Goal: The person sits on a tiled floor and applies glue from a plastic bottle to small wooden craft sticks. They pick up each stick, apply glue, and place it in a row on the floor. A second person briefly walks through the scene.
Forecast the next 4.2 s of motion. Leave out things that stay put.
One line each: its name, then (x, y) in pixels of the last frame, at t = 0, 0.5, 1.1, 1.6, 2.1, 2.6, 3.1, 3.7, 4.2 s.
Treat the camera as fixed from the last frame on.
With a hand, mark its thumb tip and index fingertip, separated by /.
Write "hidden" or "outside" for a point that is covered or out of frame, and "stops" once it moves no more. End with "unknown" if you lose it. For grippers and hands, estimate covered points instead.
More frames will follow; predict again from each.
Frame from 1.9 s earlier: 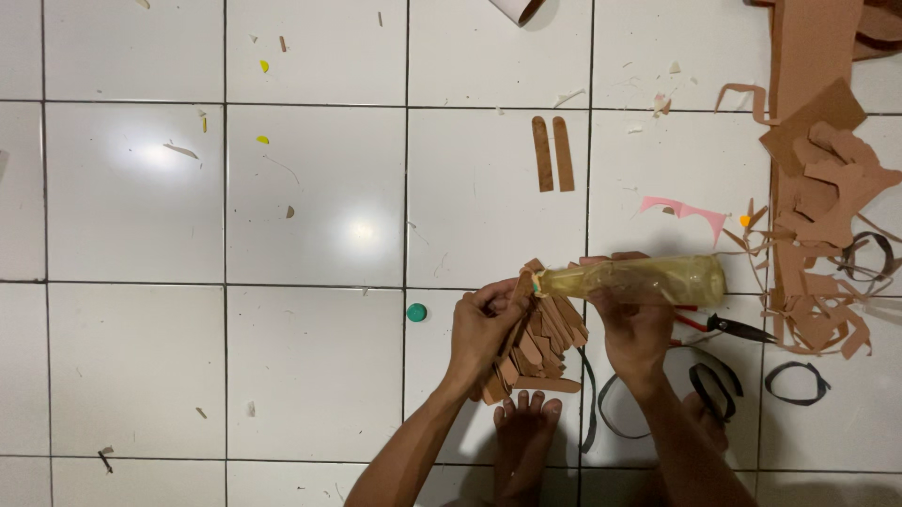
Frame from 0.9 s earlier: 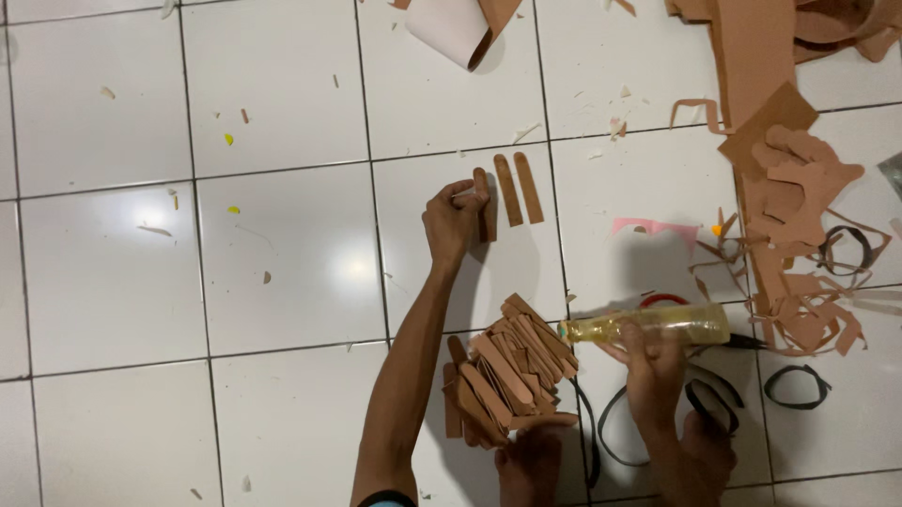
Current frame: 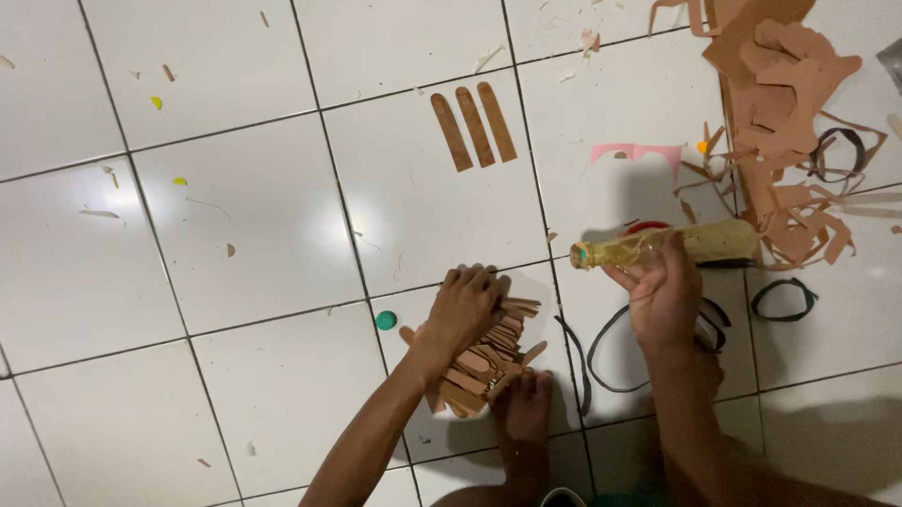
plastic glue bottle: (665, 246) (616, 243) (640, 218) (634, 231) (653, 231) (615, 256) (600, 259) (636, 236) (638, 247)
brown craft stick: hidden hidden hidden hidden hidden (496, 275) (500, 277) (424, 147) (426, 132)
light brown craft stick: hidden hidden (457, 281) (447, 260) (434, 235) stops
left hand: (506, 310)/(504, 286) (462, 257)/(455, 244) (458, 259)/(456, 246) (490, 242)/(489, 225) (493, 243)/(492, 226) (504, 275)/(502, 256) (510, 281)/(508, 261) (421, 132)/(412, 126) (428, 145)/(411, 132)
right hand: (681, 236)/(652, 225) (634, 238)/(607, 226) (609, 227)/(609, 207) (631, 232)/(618, 219) (649, 233)/(629, 213) (565, 266)/(557, 248) (554, 264)/(557, 239) (605, 241)/(605, 227) (617, 250)/(627, 237)

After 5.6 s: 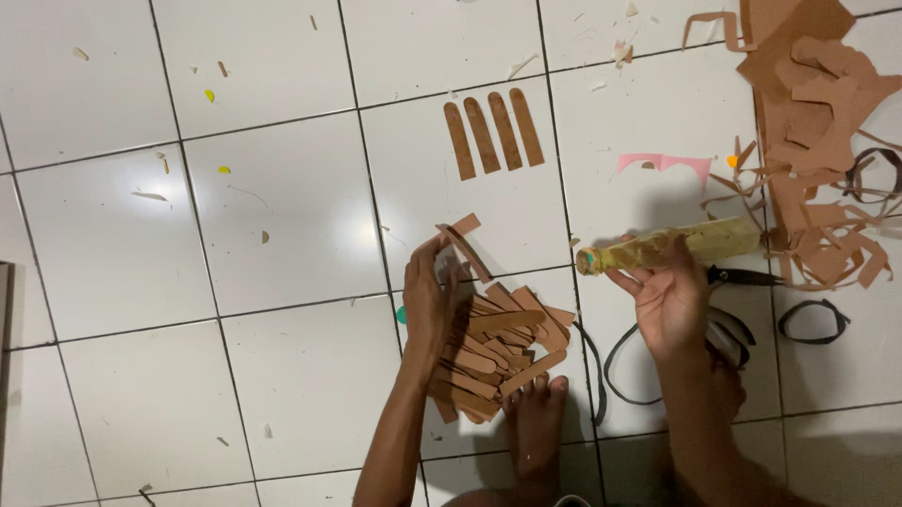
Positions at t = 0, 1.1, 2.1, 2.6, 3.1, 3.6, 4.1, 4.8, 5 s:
plastic glue bottle: (671, 246) (666, 251) (695, 242) (660, 251) (642, 264) (623, 263) (620, 240) (680, 257) (687, 252)
brown craft stick: hidden hidden (551, 286) (519, 271) (518, 281) (523, 286) (492, 248) (438, 146) (438, 146)
left hand: (463, 268)/(452, 243) (515, 293)/(495, 270) (532, 301)/(536, 290) (502, 289)/(501, 265) (511, 299)/(512, 271) (516, 308)/(517, 277) (479, 259)/(483, 241) (441, 191)/(435, 179) (487, 264)/(482, 252)
right hand: (682, 240)/(653, 232) (678, 246)/(652, 237) (707, 241)/(673, 229) (646, 253)/(638, 240) (605, 276)/(615, 245) (580, 270)/(586, 247) (591, 247)/(588, 233) (661, 255)/(668, 241) (671, 249)/(672, 234)

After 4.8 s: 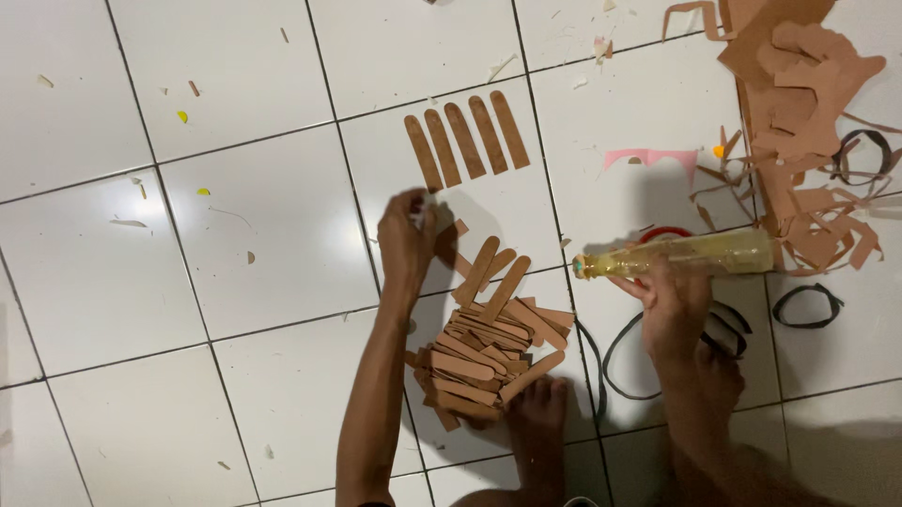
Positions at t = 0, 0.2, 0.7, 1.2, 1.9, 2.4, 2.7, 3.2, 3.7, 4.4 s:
plastic glue bottle: (676, 258) (684, 254) (677, 256) (646, 280) (611, 264) (665, 251) (674, 252) (659, 251) (671, 253) (670, 260)
brown craft stick: hidden hidden hidden (523, 286) (528, 308) (406, 160) stops
brown craft stick: (455, 260) (455, 260) (455, 260) (455, 260) (455, 260) (455, 260) (455, 260) (454, 272) (482, 287) hidden
left hand: (431, 202)/(423, 190) (482, 274)/(476, 262) (547, 331)/(547, 322) (518, 309)/(522, 284) (522, 321)/(524, 289) (395, 160)/(387, 155) (396, 173)/(377, 165) (491, 288)/(481, 271) (460, 275)/(450, 256) (505, 264)/(518, 255)
right hand: (658, 257)/(663, 242) (667, 251)/(668, 235) (674, 257)/(660, 241) (607, 289)/(610, 262) (574, 273)/(576, 252) (655, 251)/(643, 240) (694, 249)/(662, 235) (682, 246)/(649, 232) (691, 248)/(656, 243) (687, 256)/(653, 249)

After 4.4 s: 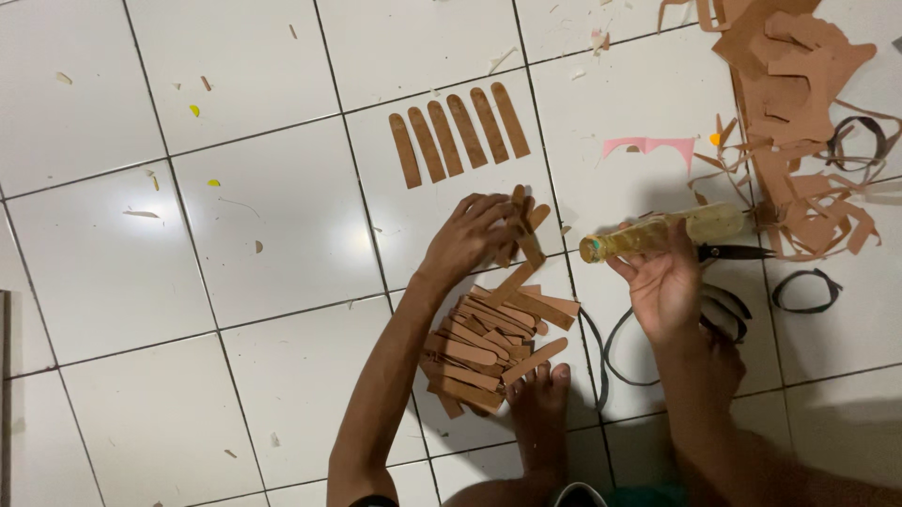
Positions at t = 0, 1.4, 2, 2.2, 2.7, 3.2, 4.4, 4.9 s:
plastic glue bottle: (665, 232) (679, 232) (651, 215) (641, 195) (682, 170) (771, 173) (562, 206) (590, 191)
brown craft stick: hidden hidden hidden hidden hidden hidden (486, 265) (456, 216)
left hand: (505, 244)/(518, 233) (505, 317)/(505, 304) (476, 283)/(469, 270) (509, 249)/(484, 235) (511, 260)/(507, 253) (493, 263)/(490, 250) (488, 253)/(490, 234) (447, 219)/(445, 205)
right hand: (681, 227)/(648, 223) (697, 225)/(662, 218) (682, 202)/(641, 201) (674, 182)/(629, 178) (713, 157)/(662, 161) (803, 141)/(731, 165) (527, 216)/(530, 196) (562, 202)/(558, 190)

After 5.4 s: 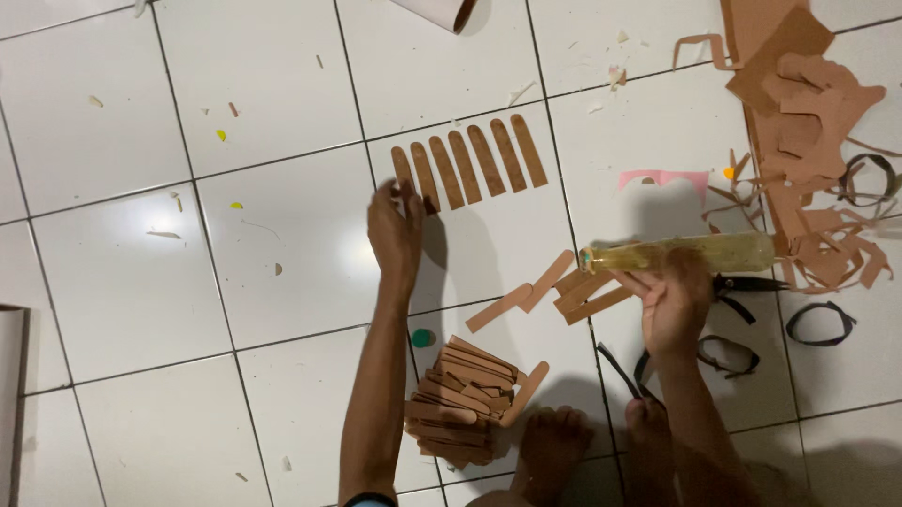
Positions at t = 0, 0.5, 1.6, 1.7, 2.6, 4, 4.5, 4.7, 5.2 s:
plastic glue bottle: (678, 256) (686, 256) (707, 265) (713, 268) (701, 264) (673, 266) (607, 284) (598, 293) (592, 296)
brown craft stick: (547, 280) (547, 280) (553, 279) (572, 276) stops
left hand: (424, 203)/(404, 189) (519, 291)/(517, 279) (540, 298)/(540, 273) (551, 295)/(550, 269) (540, 323)/(536, 292) (503, 328)/(493, 319) (481, 324)/(477, 304) (488, 322)/(488, 304) (498, 324)/(500, 305)
right hand: (671, 255)/(666, 239) (692, 254)/(669, 241) (721, 262)/(690, 246) (730, 263)/(698, 247) (719, 262)/(684, 251) (685, 263)/(652, 250) (586, 293)/(587, 269) (567, 304)/(570, 278) (553, 308)/(564, 278)

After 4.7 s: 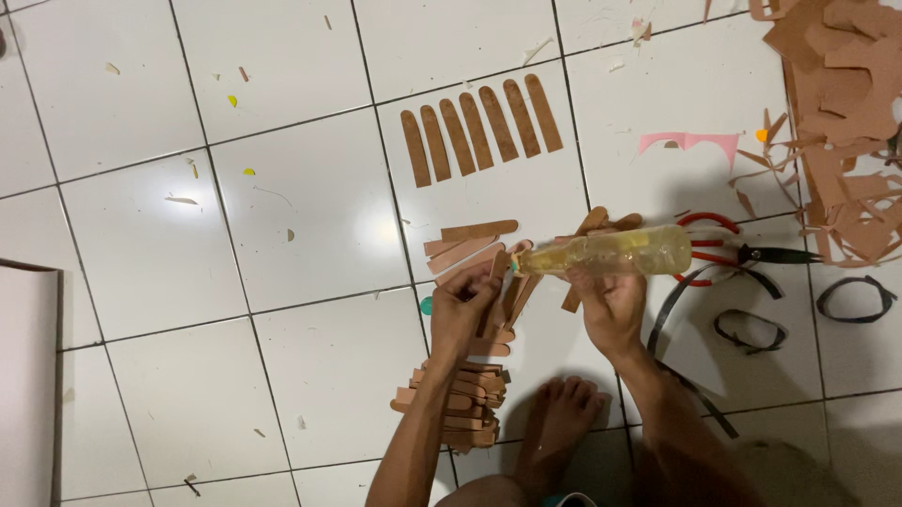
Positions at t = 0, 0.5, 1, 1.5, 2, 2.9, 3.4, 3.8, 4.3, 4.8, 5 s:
plastic glue bottle: (605, 253) (599, 257) (621, 228) (687, 230) (677, 230) (673, 232) (710, 232) (687, 233) (669, 241) (632, 252) (615, 259)
brown craft stick: (495, 284) (501, 290) (488, 274) (396, 154) stops
brown craft stick: hidden hidden hidden hidden hidden hidden hidden (546, 252) (528, 266) (530, 276) (530, 276)
left hand: (493, 286)/(495, 269) (503, 287)/(507, 269) (482, 265)/(480, 243) (388, 150)/(369, 145) (489, 250)/(483, 240) (502, 280)/(491, 270) (542, 274)/(532, 257) (542, 283)/(544, 264) (528, 290)/(528, 252) (526, 299)/(529, 258) (526, 298)/(526, 258)
right hand: (571, 264)/(577, 238) (557, 269)/(571, 239) (602, 232)/(607, 213) (717, 224)/(676, 208) (699, 224)/(658, 208) (702, 227)/(657, 215) (740, 229)/(695, 212) (712, 230)/(667, 213) (646, 246)/(643, 224) (591, 260)/(601, 233) (584, 267)/(592, 235)

